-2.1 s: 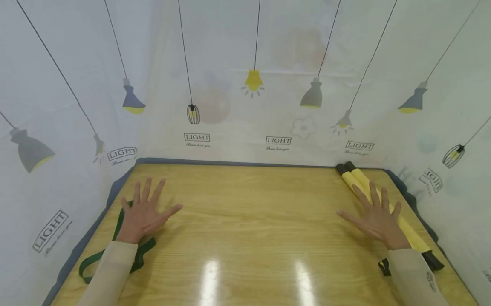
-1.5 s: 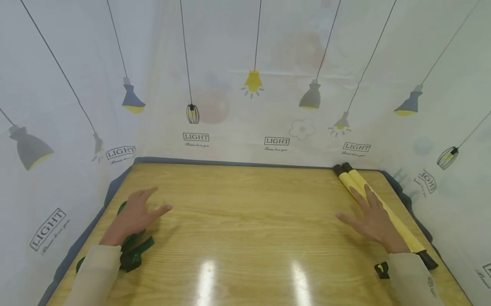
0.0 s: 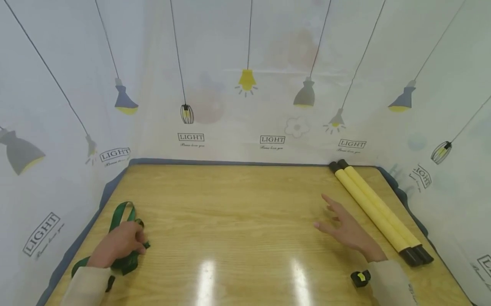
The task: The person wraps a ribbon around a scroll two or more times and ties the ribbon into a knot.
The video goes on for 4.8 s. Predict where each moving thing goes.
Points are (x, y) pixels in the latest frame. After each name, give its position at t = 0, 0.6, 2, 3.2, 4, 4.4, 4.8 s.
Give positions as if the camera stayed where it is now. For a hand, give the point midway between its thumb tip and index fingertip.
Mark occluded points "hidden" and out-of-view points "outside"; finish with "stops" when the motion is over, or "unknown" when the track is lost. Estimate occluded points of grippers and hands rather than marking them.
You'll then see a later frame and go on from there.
green ribbon: (125, 263) (114, 235) (118, 245) (144, 263) (229, 224) (228, 220) (226, 215)
left hand: (151, 242) (181, 226) (251, 228) (256, 232) (220, 226) (210, 222) (202, 216)
right hand: (316, 205) (312, 205) (272, 214) (269, 226) (297, 209) (306, 205) (317, 204)

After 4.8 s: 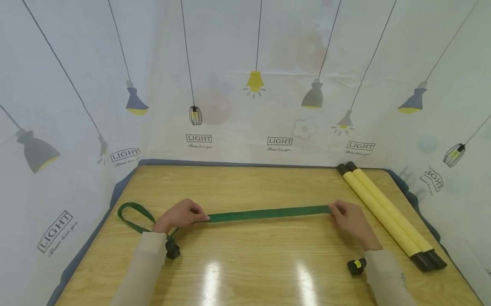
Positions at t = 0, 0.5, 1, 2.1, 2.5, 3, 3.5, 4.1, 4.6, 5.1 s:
yellow scroll with black ends: (385, 211) (385, 211) (385, 211) (383, 211) (382, 211) (380, 209) (353, 206) (306, 211) (272, 219) (256, 223)
right hand: (325, 206) (335, 212) (335, 213) (363, 193) (365, 193) (365, 191) (340, 189) (297, 197) (264, 205) (250, 211)

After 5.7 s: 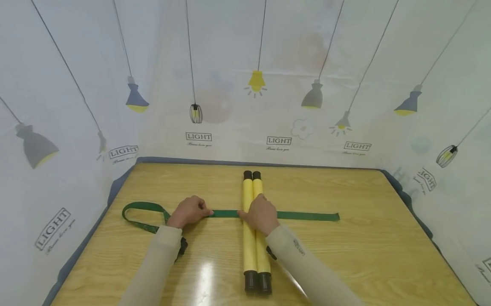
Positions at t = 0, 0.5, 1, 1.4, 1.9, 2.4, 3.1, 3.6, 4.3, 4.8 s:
left hand: (211, 211) (211, 211) (211, 211) (211, 211) (211, 211) (211, 211) (208, 214) (192, 217) (165, 224) (138, 222)
right hand: (250, 203) (251, 203) (255, 199) (269, 197) (291, 204) (297, 211) (308, 210) (320, 203) (343, 199) (365, 194)

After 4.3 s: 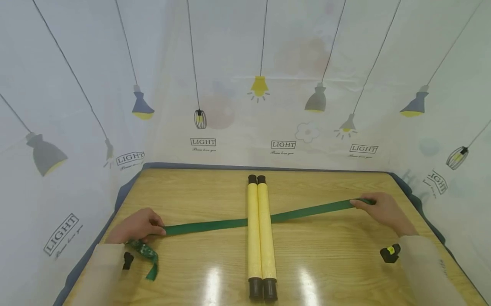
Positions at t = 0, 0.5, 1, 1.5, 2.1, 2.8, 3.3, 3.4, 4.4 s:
left hand: (170, 229) (144, 226) (116, 217) (122, 217) (123, 217) (175, 213) (194, 223) (195, 223) (204, 197)
right hand: (349, 203) (372, 198) (395, 204) (407, 213) (410, 215) (371, 204) (356, 220) (354, 219) (330, 196)

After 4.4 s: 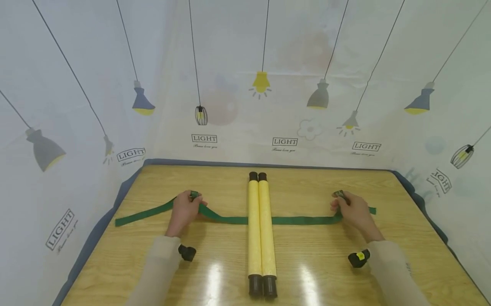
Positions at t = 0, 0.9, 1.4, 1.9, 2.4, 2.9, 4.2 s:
green ribbon: (244, 220) (244, 217) (244, 215) (265, 187) (264, 192) (264, 195) (266, 206)
left hand: (205, 194) (233, 180) (254, 183) (265, 191) (258, 194) (261, 191) (265, 197)
right hand: (332, 194) (288, 193) (266, 198) (265, 198) (266, 197) (269, 193) (272, 192)

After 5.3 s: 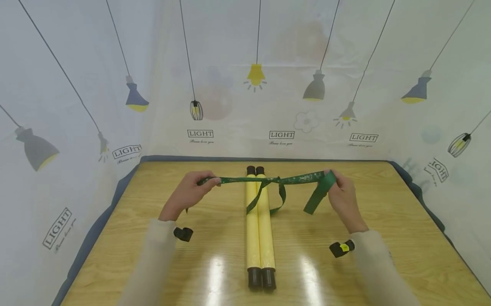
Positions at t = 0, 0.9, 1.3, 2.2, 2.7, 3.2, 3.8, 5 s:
green ribbon: (265, 181) (257, 201) (258, 206) stops
left hand: (222, 181) (172, 181) (166, 190) (167, 209) (152, 203) (149, 203) (207, 207) (233, 211)
right hand: (320, 175) (347, 182) (358, 191) (362, 204) (382, 204) unknown

